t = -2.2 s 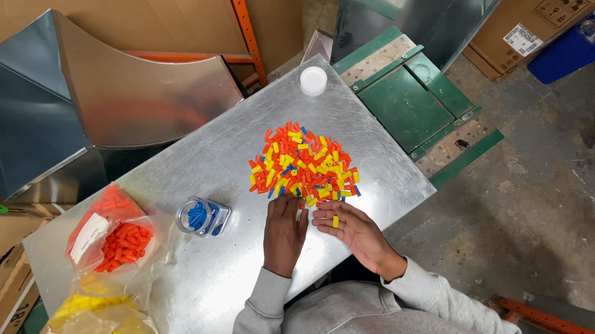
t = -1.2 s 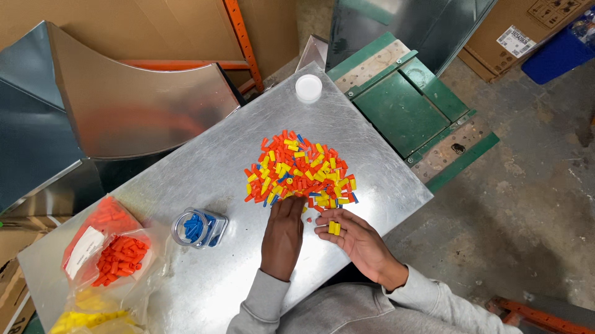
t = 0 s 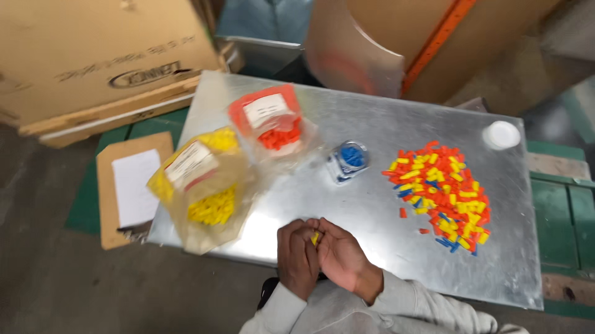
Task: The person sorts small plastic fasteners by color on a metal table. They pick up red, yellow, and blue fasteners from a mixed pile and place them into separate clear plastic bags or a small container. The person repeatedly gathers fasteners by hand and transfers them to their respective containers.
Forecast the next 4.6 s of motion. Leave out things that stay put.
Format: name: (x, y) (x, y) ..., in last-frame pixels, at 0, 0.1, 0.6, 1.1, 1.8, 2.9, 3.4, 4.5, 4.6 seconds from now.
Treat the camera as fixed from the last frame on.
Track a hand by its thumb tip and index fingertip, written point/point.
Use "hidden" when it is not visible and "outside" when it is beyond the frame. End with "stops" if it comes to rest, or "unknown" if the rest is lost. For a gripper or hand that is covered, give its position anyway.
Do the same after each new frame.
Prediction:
handful of yellow fasteners: (315, 238) (306, 227) (308, 222) (257, 213) hidden hidden hidden hidden hidden
left hand: (303, 236)/(313, 233) (281, 232)/(291, 232) (287, 259)/(283, 244) (220, 208)/(208, 194) (346, 219)/(351, 212) (397, 186)/(399, 179) (392, 187)/(400, 171) (368, 165)/(370, 160) (362, 156)/(364, 153)
right hand: (320, 216)/(312, 219) (311, 213)/(305, 215) (317, 203)/(306, 209) (265, 191)/(249, 199) (378, 224)/(375, 215) (401, 195)/(403, 189) (403, 193)/(399, 187) (385, 185)/(388, 178) (378, 167)/(380, 160)

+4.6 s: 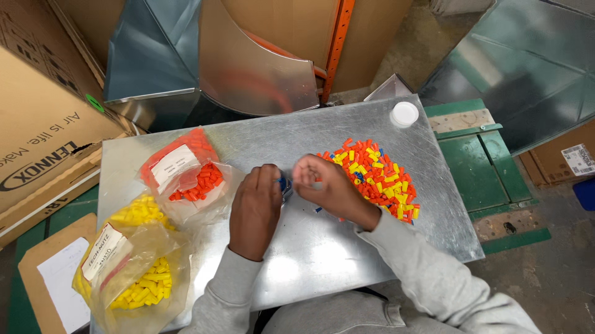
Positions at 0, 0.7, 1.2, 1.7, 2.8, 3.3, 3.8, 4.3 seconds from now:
blue fastener: (319, 210) (301, 199) (286, 190) hidden hidden hidden hidden hidden
handful of yellow fasteners: hidden hidden hidden hidden (350, 204) (350, 229) (351, 237) (313, 233)
left hand: (277, 182)/(278, 178) (259, 220)/(262, 214) (260, 240)/(266, 237) (303, 227)/(311, 219) (330, 212)/(320, 199) (325, 213)/(322, 200) (334, 190)/(335, 186) (305, 241)/(303, 233)
right hand: (296, 187)/(295, 179) (315, 212)/(309, 205) (289, 197)/(286, 190) (335, 229)/(323, 219) (349, 206)/(347, 198) (355, 215)/(339, 212) (354, 221)/(343, 222) (312, 228)/(304, 226)

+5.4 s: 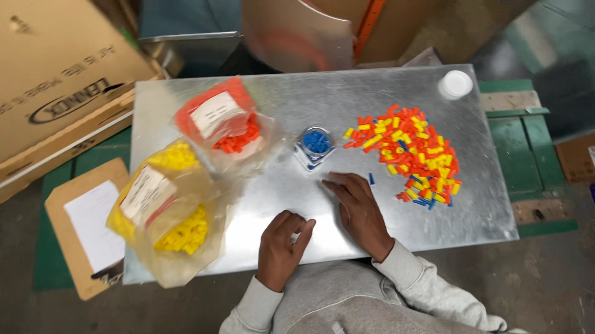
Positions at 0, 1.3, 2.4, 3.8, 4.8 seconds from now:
handful of red fasteners: hidden (368, 198) (377, 200) (318, 195) hidden
left hand: (310, 221)/(301, 234) (354, 170)/(356, 170) (363, 174)/(367, 165) (332, 202)/(327, 177) (369, 181)/(371, 173)
right hand: (344, 201)/(321, 185) (373, 194)/(366, 187) (382, 192)/(373, 186) (325, 182)/(312, 182) (397, 181)/(392, 172)

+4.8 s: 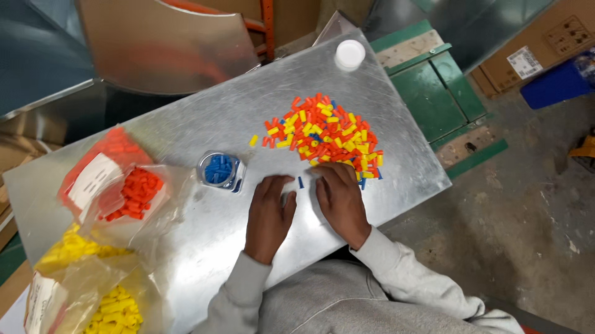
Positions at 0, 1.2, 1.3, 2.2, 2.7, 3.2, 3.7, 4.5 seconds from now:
handful of red fasteners: hidden (357, 170) (359, 171) (349, 169) (338, 164) (364, 166) (360, 165) (356, 165)
left hand: (291, 190)/(292, 179) (320, 153)/(320, 136) (323, 152)/(323, 136) (320, 154)/(321, 144) (350, 156)/(356, 140) (334, 151)/(333, 132) (336, 157)/(339, 141) (327, 159)/(324, 146)
right hand: (318, 180)/(310, 173) (366, 159)/(348, 152) (370, 158)/(353, 153) (353, 158)/(340, 153) (346, 148)/(336, 145) (373, 156)/(358, 150) (370, 154)/(354, 150) (363, 152)/(348, 150)

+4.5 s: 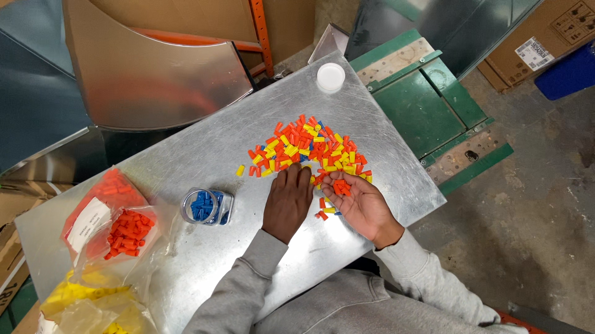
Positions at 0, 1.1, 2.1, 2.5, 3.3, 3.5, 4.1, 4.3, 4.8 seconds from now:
handful of red fasteners: (341, 188) (321, 192) (261, 226) (220, 255) hidden hidden hidden hidden hidden
left hand: (311, 185)/(308, 172) (275, 154)/(284, 162) (255, 223)/(256, 219) (169, 285)/(176, 259) (218, 273)/(215, 259) (226, 263)/(224, 249) (287, 210)/(283, 198) (283, 208)/(280, 200) (270, 198)/(268, 192)
right hand: (347, 175)/(332, 174) (326, 177)/(312, 177) (260, 211)/(258, 215) (217, 232)/(208, 238) (175, 215)/(161, 220) (219, 252)/(206, 258) (293, 210)/(289, 196) (291, 203)/(286, 192) (299, 198)/(289, 192)

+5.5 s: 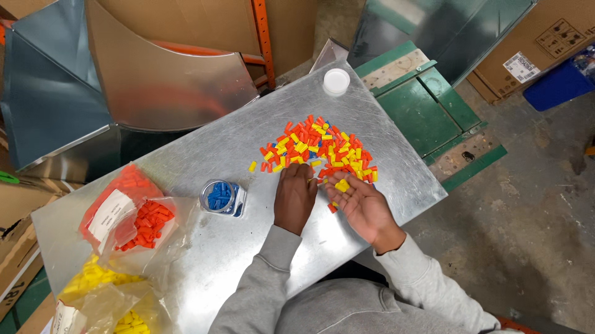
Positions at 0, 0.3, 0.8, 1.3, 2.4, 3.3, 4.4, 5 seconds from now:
handful of yellow fasteners: (342, 186) (333, 197) (325, 198) (321, 191) (328, 191) (337, 196) (192, 299) hidden
left hand: (314, 180)/(311, 173) (310, 186)/(307, 178) (302, 187)/(296, 189) (282, 167)/(281, 148) (327, 177)/(326, 165) (315, 169)/(324, 161) (190, 329)/(189, 331) outside
right hand: (351, 177)/(338, 172) (339, 189)/(324, 184) (328, 192)/(314, 187) (327, 181)/(311, 178) (337, 176)/(322, 176) (346, 184)/(331, 181) (187, 282)/(178, 294) (163, 301)/(152, 304)

